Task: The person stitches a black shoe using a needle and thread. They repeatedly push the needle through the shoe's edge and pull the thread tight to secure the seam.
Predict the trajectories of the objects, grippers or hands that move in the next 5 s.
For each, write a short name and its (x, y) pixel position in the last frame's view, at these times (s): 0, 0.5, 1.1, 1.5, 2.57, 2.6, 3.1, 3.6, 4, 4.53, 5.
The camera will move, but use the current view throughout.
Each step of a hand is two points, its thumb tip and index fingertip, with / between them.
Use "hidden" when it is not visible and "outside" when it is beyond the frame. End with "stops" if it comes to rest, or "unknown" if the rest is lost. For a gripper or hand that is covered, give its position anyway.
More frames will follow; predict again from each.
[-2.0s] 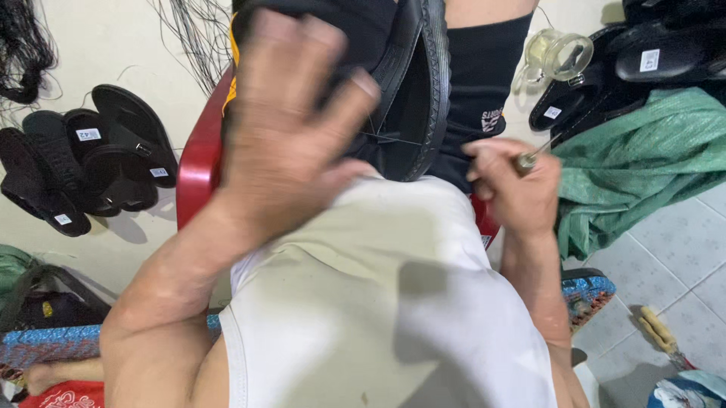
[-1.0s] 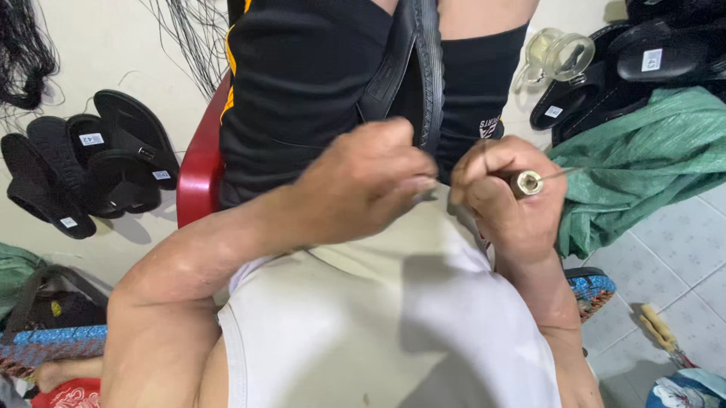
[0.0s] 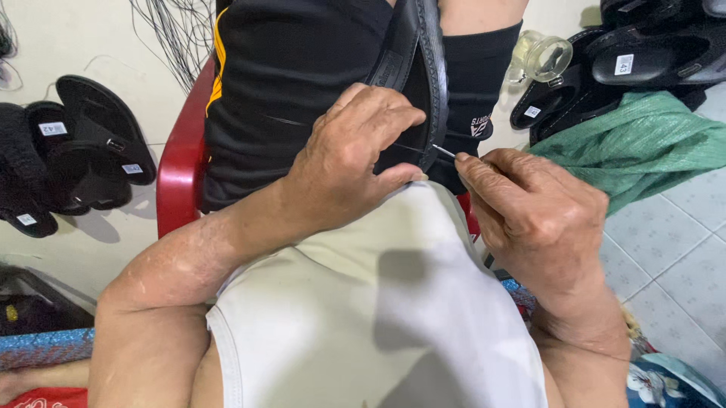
stitching awl with brass collar: (467, 163) (442, 152) (456, 158) (449, 159) (549, 186) (554, 181) (560, 117) (639, 111) (518, 157) (518, 128) (472, 149)
black stitching thread: (406, 147) (410, 147) (415, 147) (410, 151) (456, 156) (456, 157) (458, 134) (321, 107) (454, 140) (452, 143) (454, 120)
left hand: (424, 177)/(418, 117) (418, 171)/(414, 114) (388, 140)/(411, 135) (401, 157)/(404, 164) (405, 153)/(396, 158) (405, 159)/(395, 161) (406, 152)/(400, 162) (154, 41)/outside (413, 196)/(407, 182) (407, 113)/(395, 148) (410, 104)/(410, 135)
right hand: (472, 160)/(461, 159) (431, 143)/(422, 144) (441, 158)/(448, 151) (443, 156)/(442, 151) (496, 201)/(483, 181) (513, 200)/(488, 175) (496, 108)/(496, 117) (613, 97)/(622, 85) (480, 149)/(454, 133) (489, 138)/(475, 157) (429, 118)/(434, 149)

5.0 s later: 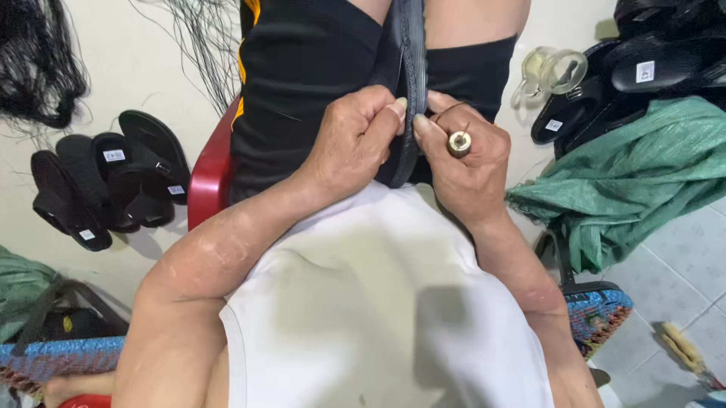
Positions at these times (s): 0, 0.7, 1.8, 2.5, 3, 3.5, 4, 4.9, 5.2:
black sandal with stitched edge: (405, 82) (408, 101) (388, 126) (406, 119) (400, 113) (400, 107) (397, 107) (403, 88) (399, 99)
stitching awl with brass collar: (459, 143) (443, 199) (435, 196) (447, 189) (426, 176) (436, 176) (435, 175) (468, 215) (461, 197)
black stitching thread: (438, 116) (431, 174) (332, 146) (287, 148) (287, 148) (287, 135) (384, 168) (429, 183) (401, 166)
left hand: (399, 105)/(401, 133) (405, 161)/(400, 175) (152, 106)/(116, 93) (407, 190)/(405, 144) (392, 169)/(388, 159) (380, 151)/(383, 149) (374, 176)/(380, 182) (390, 151)/(402, 134) (373, 153)/(380, 138)
right hand: (417, 117)/(425, 145) (416, 167)/(417, 186) (432, 204)/(436, 191) (442, 181)/(429, 182) (423, 175)/(422, 169) (427, 174)/(431, 168) (423, 172)/(431, 168) (453, 215)/(458, 202) (422, 182)/(431, 176)

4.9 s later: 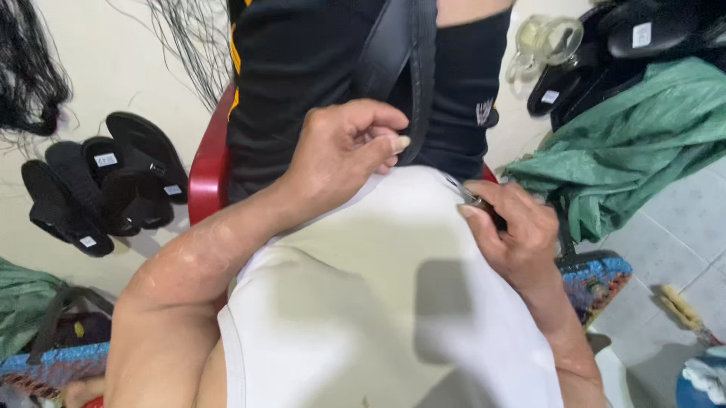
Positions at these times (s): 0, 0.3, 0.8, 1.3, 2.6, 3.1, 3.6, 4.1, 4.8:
stitching awl with brass collar: (476, 202) (469, 184) (511, 208) (463, 169) (566, 128) (684, 107) (505, 144) (506, 118) (446, 160)
black stitching thread: (437, 172) (407, 157) (435, 177) (408, 149) (438, 143) (334, 119) (439, 149) (425, 142) (341, 136)
left hand: (393, 141)/(405, 122) (377, 144)/(382, 128) (387, 123)/(389, 137) (385, 129)/(388, 144) (380, 155)/(372, 170) (175, 69)/(175, 47) (385, 194)/(379, 192) (378, 149)/(376, 167) (131, 100)/(113, 107)
right hand: (461, 202)/(465, 188) (427, 171)/(437, 164) (460, 198)/(470, 202) (416, 158)/(424, 163) (506, 108)/(499, 112) (655, 89)/(656, 83) (483, 146)/(455, 135) (465, 129)/(469, 152) (448, 169)/(448, 154)

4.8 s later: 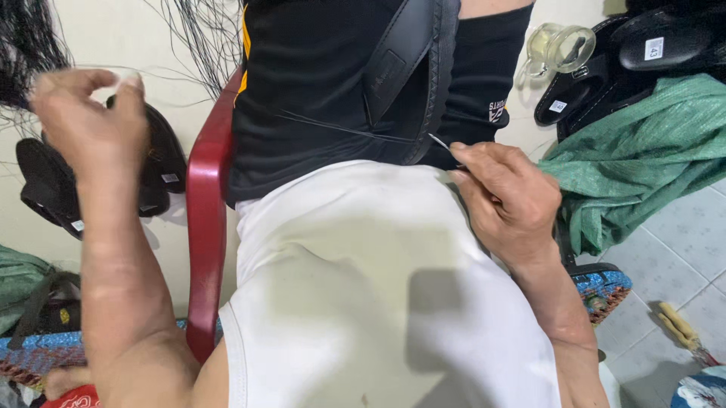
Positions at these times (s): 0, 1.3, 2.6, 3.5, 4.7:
black sandal with stitched edge: (414, 77) (429, 65) (425, 50) (426, 53) (418, 67)
stitching awl with brass collar: (456, 155) (437, 131) (471, 174) (511, 190) (667, 119)
black stitching thread: (346, 129) (405, 126) (446, 150) (445, 163) (328, 117)
left hand: (132, 75)/(112, 81) (410, 153)/(419, 96) (409, 129)/(420, 118) (416, 125)/(418, 141) (186, 40)/(203, 63)
right hand: (457, 164)/(459, 149) (430, 129)/(431, 130) (465, 182)/(471, 169) (453, 203)/(470, 209) (630, 103)/(643, 91)

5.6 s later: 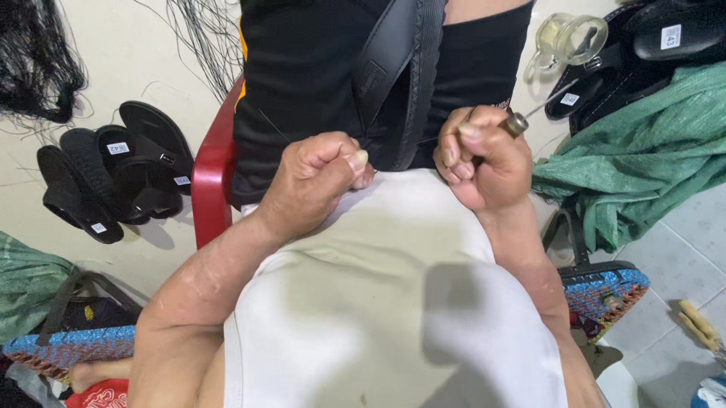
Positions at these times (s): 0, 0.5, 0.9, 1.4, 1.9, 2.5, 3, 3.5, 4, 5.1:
black sandal with stitched edge: (402, 79) (402, 79) (402, 79) (420, 67) (406, 68) (398, 65) (414, 67) (413, 52) (410, 60) (409, 66)
stitching awl with brass collar: (515, 124) (498, 166) (448, 152) (464, 147) (433, 136) (442, 137) (440, 137) (489, 188) (486, 152) (691, 46)
black stitching thread: (429, 143) (354, 133) (342, 128) (291, 115) (291, 115) (390, 125) (407, 133) (447, 158) (420, 146) (393, 127)
left hand: (369, 159)/(360, 184) (284, 117)/(275, 120) (260, 108)/(236, 93) (409, 164)/(413, 100) (387, 130)/(390, 120) (380, 132)/(390, 133) (400, 136)/(401, 135) (406, 123)/(413, 108) (396, 131)/(387, 145) (335, 127)/(330, 141)
right hand: (466, 131)/(474, 155) (501, 174)/(489, 147) (453, 162)/(449, 151) (448, 141)/(444, 144) (435, 132)/(435, 135) (437, 141)/(442, 134) (437, 141)/(439, 135) (488, 184)/(482, 178) (426, 162)/(435, 168) (645, 27)/(656, 29)

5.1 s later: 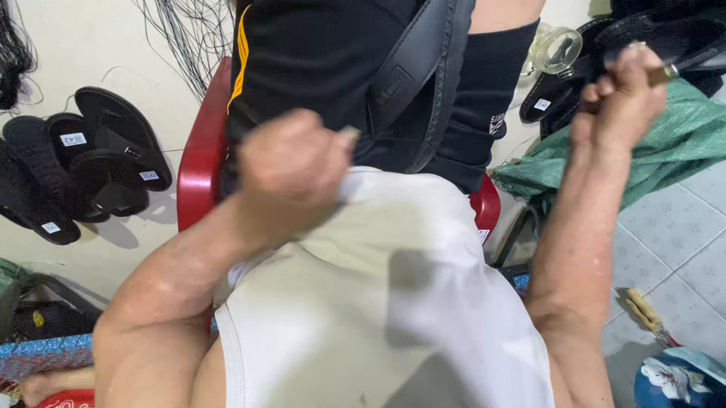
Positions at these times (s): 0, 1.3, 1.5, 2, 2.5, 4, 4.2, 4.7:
black sandal with stitched edge: (422, 82) (422, 82) (422, 82) (422, 82) (434, 81) (429, 72) (430, 69) (431, 58)
stitching awl with brass collar: (660, 74) (534, 160) (536, 173) (458, 157) (470, 153) (449, 144) (450, 146) (491, 191)
black stitching thread: (391, 136) (452, 151) (394, 143) (390, 145) (298, 116) (412, 132) (414, 142) (448, 159)
left hand: (347, 142)/(341, 156) (430, 152)/(450, 144) (369, 152)/(362, 164) (363, 155)/(344, 127) (429, 173)/(424, 112) (405, 132)/(400, 118) (406, 143)/(414, 145) (398, 135)/(414, 103)
right hand: (622, 52)/(632, 55) (473, 160)/(484, 187) (515, 195)/(497, 151) (461, 166)/(460, 160) (479, 153)/(467, 154) (446, 149)/(446, 141) (443, 151)/(444, 139) (455, 191)/(471, 165)

